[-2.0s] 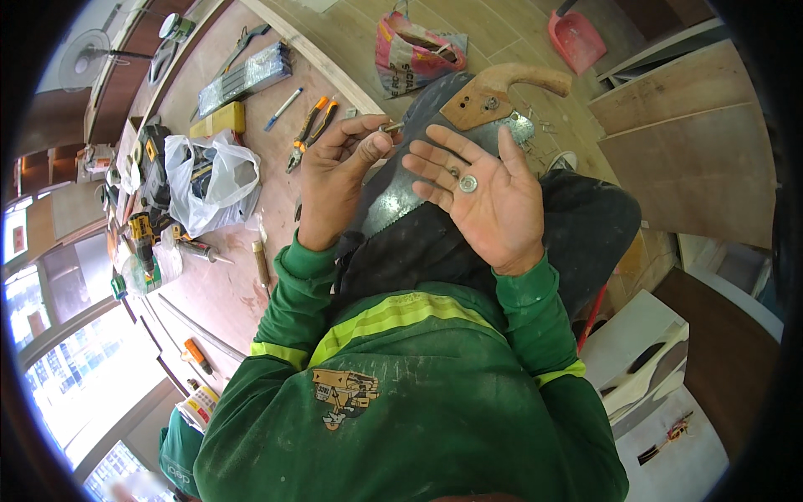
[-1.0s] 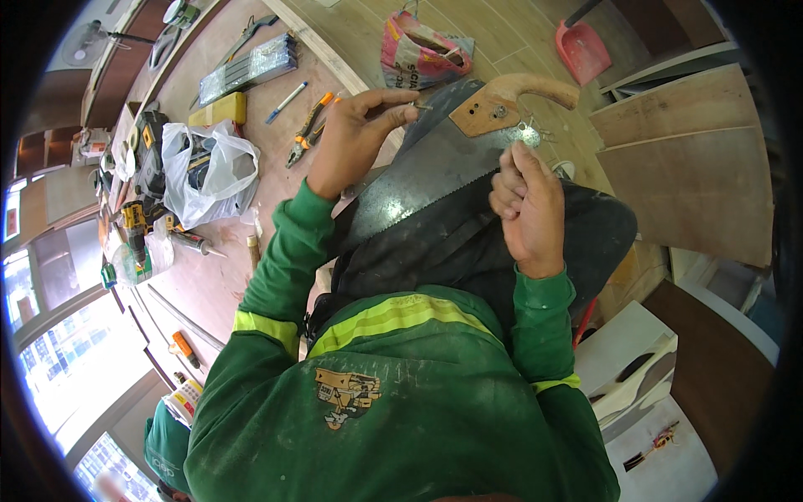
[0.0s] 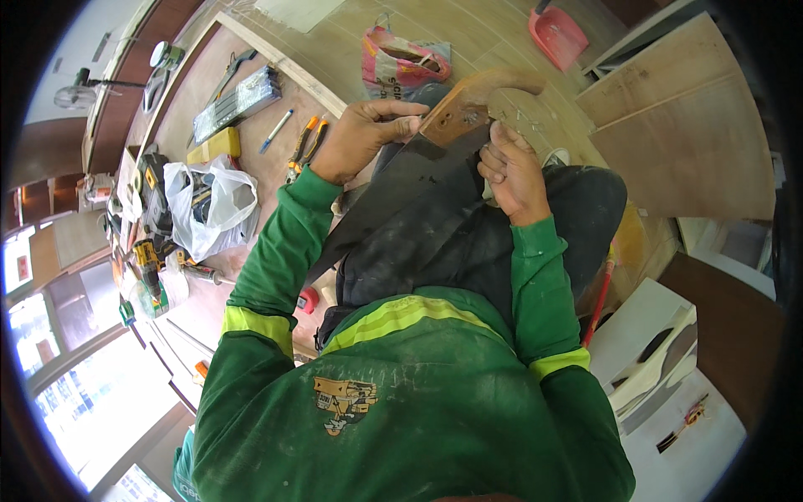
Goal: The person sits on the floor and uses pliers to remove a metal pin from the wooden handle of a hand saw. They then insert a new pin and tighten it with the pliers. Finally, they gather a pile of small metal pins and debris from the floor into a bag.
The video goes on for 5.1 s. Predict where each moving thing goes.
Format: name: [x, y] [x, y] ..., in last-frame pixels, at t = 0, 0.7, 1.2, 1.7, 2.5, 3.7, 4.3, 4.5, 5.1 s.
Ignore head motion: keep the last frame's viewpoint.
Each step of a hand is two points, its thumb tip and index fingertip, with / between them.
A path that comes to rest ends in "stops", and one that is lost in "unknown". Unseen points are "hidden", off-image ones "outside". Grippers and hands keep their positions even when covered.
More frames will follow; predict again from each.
hand saw with wooden handle: [427, 158] [426, 156] [430, 157] [431, 158] [438, 152] [446, 150] [441, 157] [446, 156] [446, 150]
left hand: [419, 121]/[424, 112] [417, 107]/[428, 101] [425, 113]/[440, 104] [437, 128]/[442, 113] [440, 125]/[444, 116] [455, 134]/[462, 120] stops
right hand: [497, 125]/[497, 136] [491, 123]/[488, 133] [492, 123]/[485, 129] [501, 127]/[486, 135] [512, 187]/[500, 180] [473, 119]/[470, 119] [481, 116]/[479, 126] [505, 130]/[496, 140] [475, 128]/[476, 116]

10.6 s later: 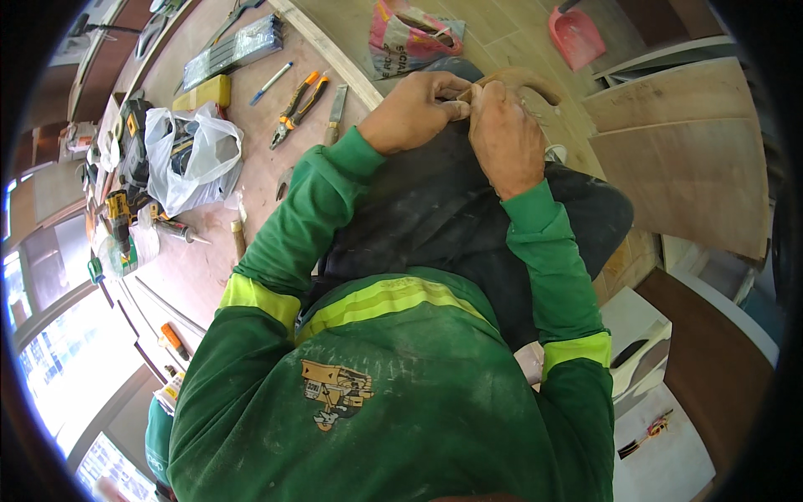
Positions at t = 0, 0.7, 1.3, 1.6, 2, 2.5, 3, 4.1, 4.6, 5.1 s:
hand saw with wooden handle: [464, 125] [481, 115] [473, 111] [470, 117] [469, 117] [465, 120] [469, 116] [200, 176] [303, 79] [473, 66]
orange and black pliers: [296, 108] [296, 108] [296, 108] [296, 108] [296, 108] [296, 108] [296, 108] [302, 114] [459, 82] [506, 121]
left hand: [469, 108]/[473, 93] [473, 128]/[475, 100] [466, 121]/[467, 99] [465, 125]/[468, 101] [464, 122]/[466, 99] [462, 119]/[464, 98] [462, 120]/[463, 98] [170, 164]/[186, 146] [312, 68]/[299, 36] [462, 79]/[477, 41]
right hand: [472, 95]/[490, 102] [486, 125]/[495, 122] [479, 114]/[481, 122] [481, 111]/[466, 130] [478, 117]/[485, 115] [478, 142]/[481, 126] [480, 141]/[482, 119] [312, 118]/[299, 99] [454, 119]/[462, 90] [507, 159]/[519, 127]

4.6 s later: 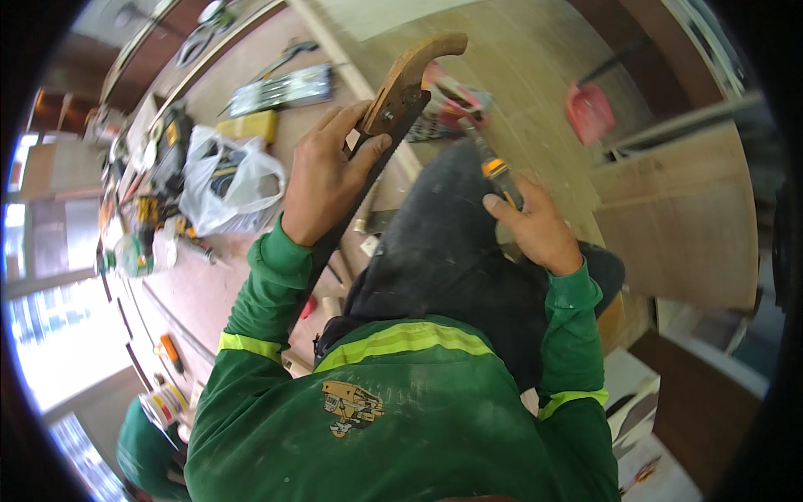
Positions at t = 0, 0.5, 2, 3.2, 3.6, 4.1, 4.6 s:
hand saw with wooden handle: [376, 148] [504, 155] [508, 167] [498, 180] [499, 177] [485, 172] [481, 157]
orange and black pliers: [494, 167] [533, 205] [528, 218] [520, 227] [517, 222] [504, 219] [499, 216]
left hand: [387, 142]/[377, 108] [500, 168]/[516, 136] [498, 180]/[527, 152] [490, 193]/[510, 165] [491, 190]/[508, 162] [477, 186]/[492, 160] [461, 170]/[470, 142]
right hand: [488, 201]/[495, 174] [525, 237]/[537, 209] [509, 248]/[537, 216] [507, 255]/[530, 224] [503, 246]/[523, 240] [493, 248]/[499, 234] [491, 246]/[486, 224]

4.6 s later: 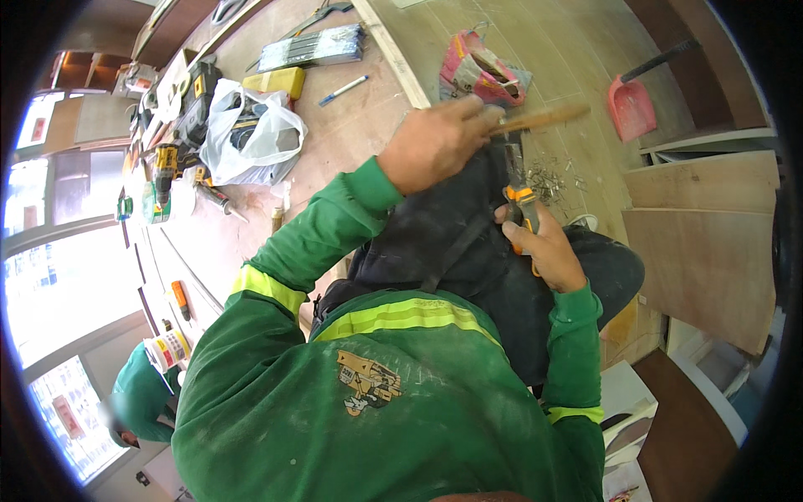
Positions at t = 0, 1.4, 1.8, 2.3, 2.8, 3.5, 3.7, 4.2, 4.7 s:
hand saw with wooden handle: [504, 128] [309, 150] stops
orange and black pliers: [518, 193] [372, 111] [372, 111] hidden hidden hidden hidden hidden hidden
pink printed sack: [482, 73] [482, 73] [482, 73] [482, 73] [482, 73] [482, 73] [484, 92] [486, 95] [494, 105]
dark metal nail: hidden hidden hidden [565, 122] [565, 122] [565, 122] [565, 122] [555, 100] hidden
left hand: [481, 139]/[493, 110] [393, 141]/[394, 121] [434, 117]/[432, 109] [440, 114]/[430, 113] [452, 120]/[420, 112] [450, 54]/[433, 39] [439, 105]/[432, 100] [449, 88]/[435, 85] [458, 98]/[453, 103]
right hand: [506, 224]/[505, 201] [521, 78]/[534, 65] [602, 138]/[603, 137] [589, 136]/[604, 125] [588, 133]/[603, 121] [561, 107]/[553, 102] [562, 113]/[551, 109] [554, 101]/[556, 98] [524, 88]/[522, 82]

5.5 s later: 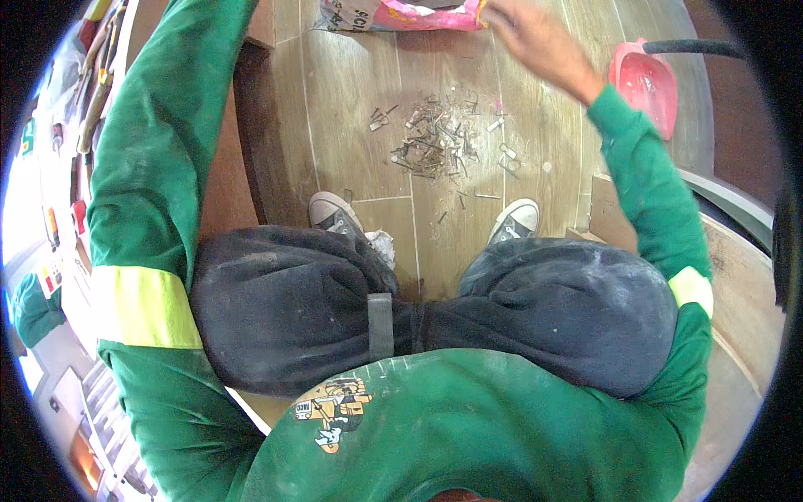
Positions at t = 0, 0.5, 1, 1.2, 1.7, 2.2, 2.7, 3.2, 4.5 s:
pink printed sack: [401, 13] [431, 13] stops
left hand: outside [410, 121]/[408, 108] [392, 119]/[389, 107] [393, 110]/[394, 98] [420, 111]/[436, 104] [397, 106]/[410, 102] [375, 110]/[377, 112] [418, 110]/[416, 116] [447, 115]/[440, 110]
right hand: [488, 30]/[483, 16] [441, 109]/[434, 94] [485, 91]/[474, 84] [457, 112]/[459, 111] [466, 114]/[469, 113] [466, 115]/[459, 113] [451, 125]/[444, 112] [471, 110]/[466, 112] [460, 120]/[459, 118]

